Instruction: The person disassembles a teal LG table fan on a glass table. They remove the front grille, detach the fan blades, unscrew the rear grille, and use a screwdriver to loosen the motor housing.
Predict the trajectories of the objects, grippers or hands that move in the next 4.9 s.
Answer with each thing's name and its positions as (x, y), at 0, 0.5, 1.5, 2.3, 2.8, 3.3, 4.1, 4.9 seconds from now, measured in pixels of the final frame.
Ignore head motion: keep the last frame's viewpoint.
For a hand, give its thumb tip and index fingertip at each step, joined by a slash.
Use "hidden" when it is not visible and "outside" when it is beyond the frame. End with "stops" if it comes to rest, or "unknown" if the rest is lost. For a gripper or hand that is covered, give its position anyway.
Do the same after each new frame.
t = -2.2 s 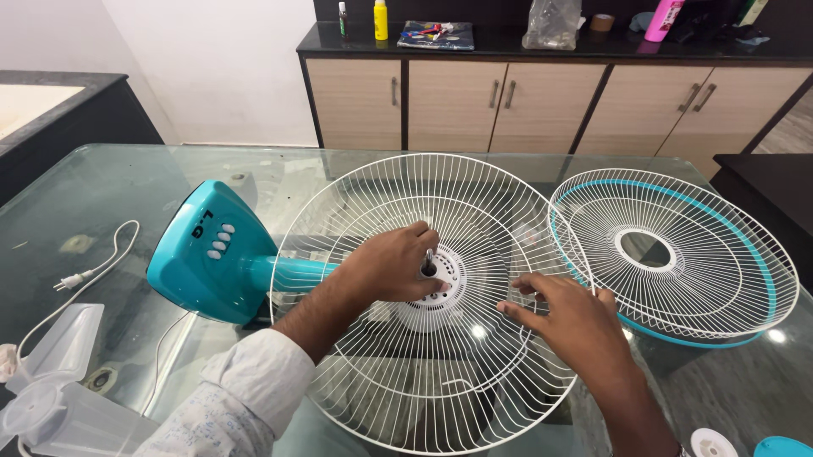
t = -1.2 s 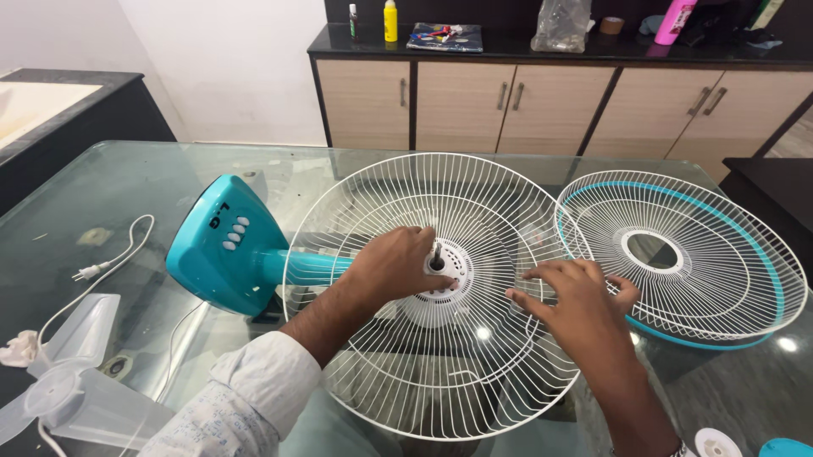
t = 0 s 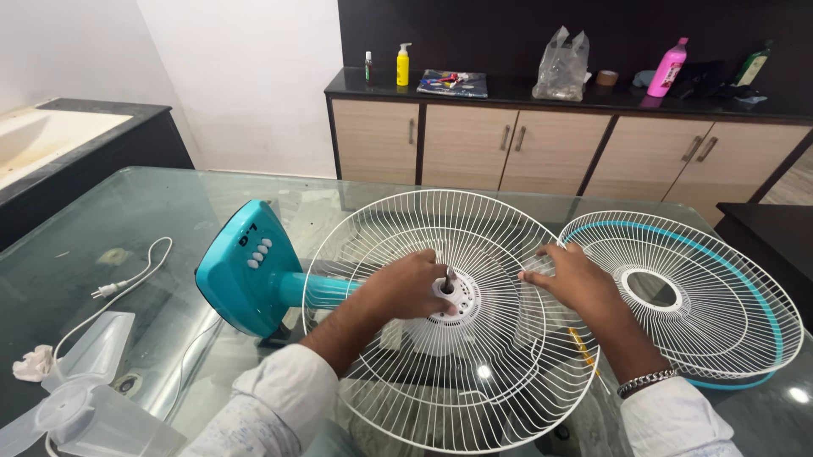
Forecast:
left hand: (451, 315)/(448, 280) (453, 314)/(446, 268) (454, 320)/(439, 284) (465, 309)/(433, 272) (433, 325)/(447, 285) (463, 321)/(449, 280) (458, 323)/(441, 277) (463, 318)/(437, 276)
right hand: (519, 277)/(542, 255) (518, 279)/(541, 258) (517, 280)/(541, 256) (519, 277)/(542, 257) (520, 276)/(541, 259) (518, 275)/(539, 258) (520, 276)/(542, 257) (465, 335)/(461, 286)

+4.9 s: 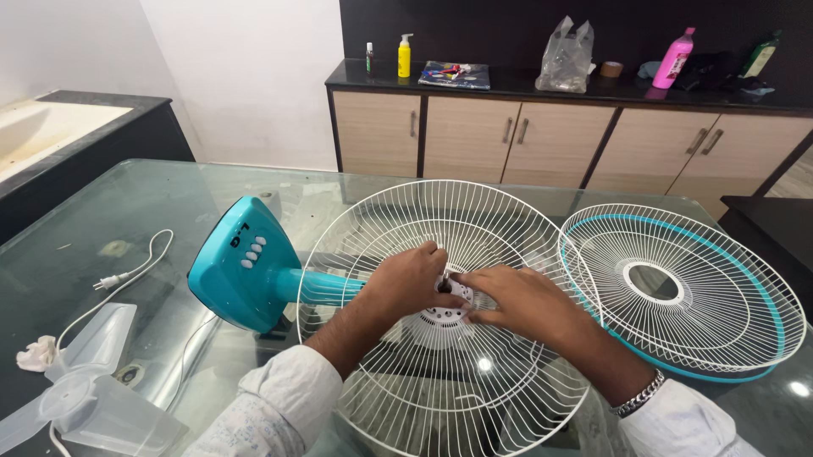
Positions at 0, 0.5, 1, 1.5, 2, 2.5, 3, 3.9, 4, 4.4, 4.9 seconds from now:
left hand: (461, 311)/(436, 269) (423, 318)/(423, 281) (436, 315)/(439, 264) (437, 317)/(429, 271) (437, 319)/(434, 263) (432, 318)/(426, 270) (433, 317)/(421, 275) (438, 316)/(437, 250) (439, 318)/(436, 268) (437, 318)/(436, 264) (433, 317)/(421, 267)
right hand: (463, 328)/(459, 279) (460, 290)/(461, 276) (462, 292)/(461, 274) (464, 293)/(459, 257) (458, 306)/(457, 258) (461, 303)/(459, 260) stops

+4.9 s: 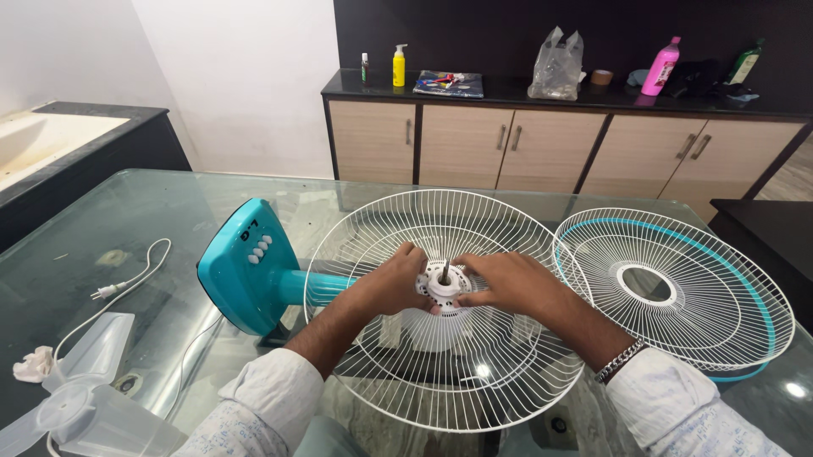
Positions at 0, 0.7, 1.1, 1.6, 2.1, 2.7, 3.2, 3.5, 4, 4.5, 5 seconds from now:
white wire rear fan grille: (445, 298) (445, 298) (445, 298) (442, 293) (444, 297) (446, 295) (445, 295) (452, 273) (523, 229) (683, 246) (666, 287)
white plastic ring lock nut: (443, 281) (444, 283) (447, 256) (284, 243) (270, 383) (274, 393) stops
left hand: (433, 318)/(420, 271) (449, 308)/(446, 248) (462, 279)/(445, 247) (305, 254)/(279, 222) (283, 394)/(266, 365) (276, 296)/(289, 286) (317, 279)/(306, 258) (316, 261)/(302, 232) (353, 240)/(365, 219) (437, 279)/(422, 249) (438, 280)/(431, 266)
right hand: (459, 308)/(459, 266) (493, 279)/(506, 245) (549, 266)/(576, 243) (571, 275)/(564, 272) (564, 272)/(563, 266) (578, 273)/(557, 270) (576, 295)/(566, 279) (600, 281)/(583, 261) (671, 297)/(654, 265) (755, 325)/outside (720, 337)/(784, 339)

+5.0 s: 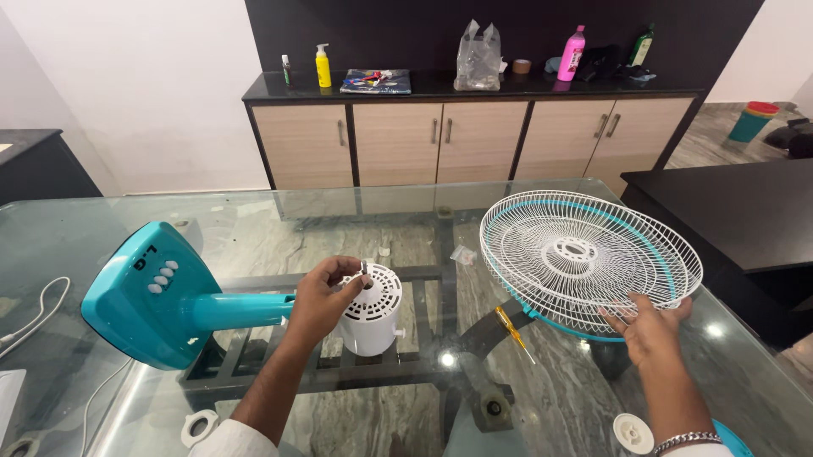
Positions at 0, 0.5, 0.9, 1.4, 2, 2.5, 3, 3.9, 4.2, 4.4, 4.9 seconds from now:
white plastic ring lock nut: (198, 428) (198, 428) (198, 428) (204, 431) (210, 434) (289, 405) (358, 361) (456, 289) (503, 273) (538, 272) (605, 362)
left hand: (365, 279)/(358, 266) (365, 283)/(358, 270) (335, 296)/(328, 283) (232, 410)/(225, 379) (227, 447)/(213, 414) (301, 424)/(291, 385) (358, 377)/(362, 348) (373, 298)/(346, 259) (373, 290)/(364, 277) (374, 291)/(364, 277) (378, 295)/(368, 280)
right hand: (631, 296)/(682, 289) (639, 274)/(663, 261) (468, 261)/(478, 241) (365, 323)/(369, 305) (330, 395)/(332, 380) (329, 408)/(334, 377) (382, 349)/(366, 352) (469, 295)/(466, 277) (515, 280)/(514, 268) (551, 278)/(552, 269) (621, 363)/(610, 349)

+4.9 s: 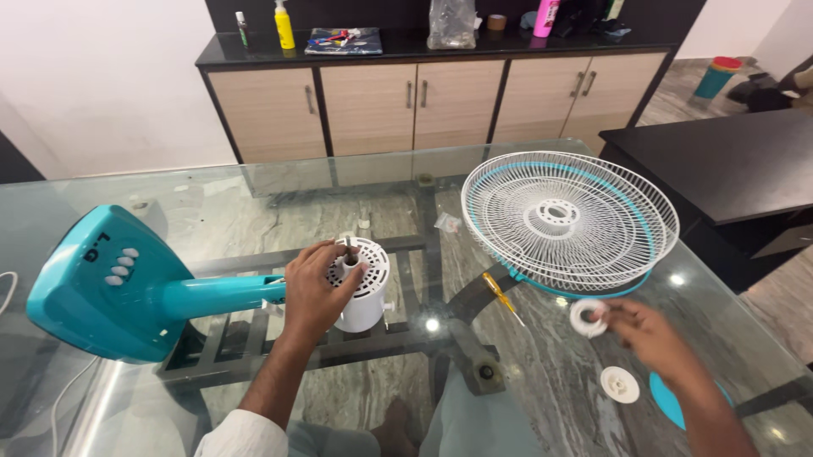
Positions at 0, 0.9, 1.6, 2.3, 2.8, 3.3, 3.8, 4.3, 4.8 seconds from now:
white plastic ring lock nut: (588, 317) (604, 343) stops
teal fan base with white motor: (178, 300) (178, 300) (178, 300) (178, 300) (178, 300) (178, 296) (192, 295) (195, 297) (199, 297)
left hand: (363, 268)/(352, 253) (367, 267)/(354, 256) (368, 265)/(356, 253) (313, 282)/(301, 266) (237, 305)/(244, 307) (221, 283)/(235, 294) (235, 293)/(252, 289) (234, 305)/(248, 294) (233, 307)/(248, 298)
right hand: (603, 317)/(592, 304) (623, 342)/(622, 330) (600, 376)/(601, 352) (461, 321)/(462, 307) (380, 312)/(396, 250) (352, 321)/(375, 255) (376, 319)/(401, 261) (384, 338)/(399, 272) (380, 337)/(388, 277)

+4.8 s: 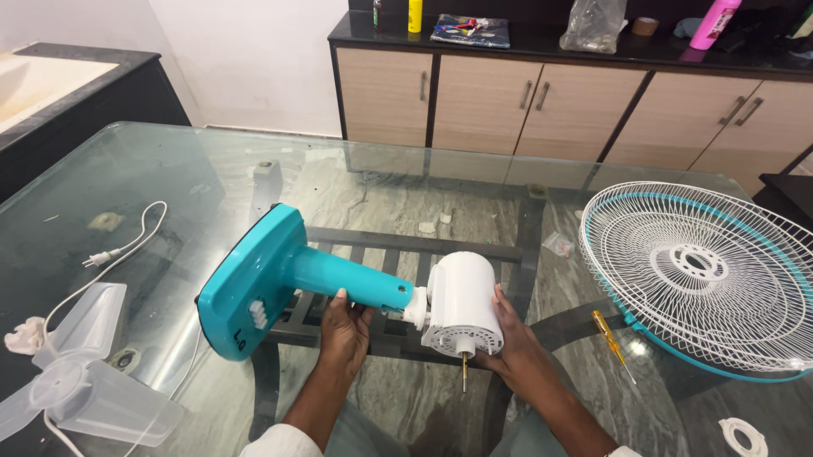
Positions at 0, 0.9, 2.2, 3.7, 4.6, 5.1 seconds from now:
translucent three-blade fan propeller: (61, 382) (61, 382) (16, 375) (543, 221) (710, 247) (706, 263)
left hand: (340, 288)/(352, 281) (236, 370)/(247, 360) (89, 365)/(45, 354) (508, 300)/(507, 270) (561, 274)/(559, 254) (492, 258)/(487, 243)
right hand: (474, 355)/(495, 295) (501, 358)/(507, 274) (189, 435)/(205, 405) (570, 329)/(574, 288) (705, 289)/(749, 262) (625, 315)/(647, 292)

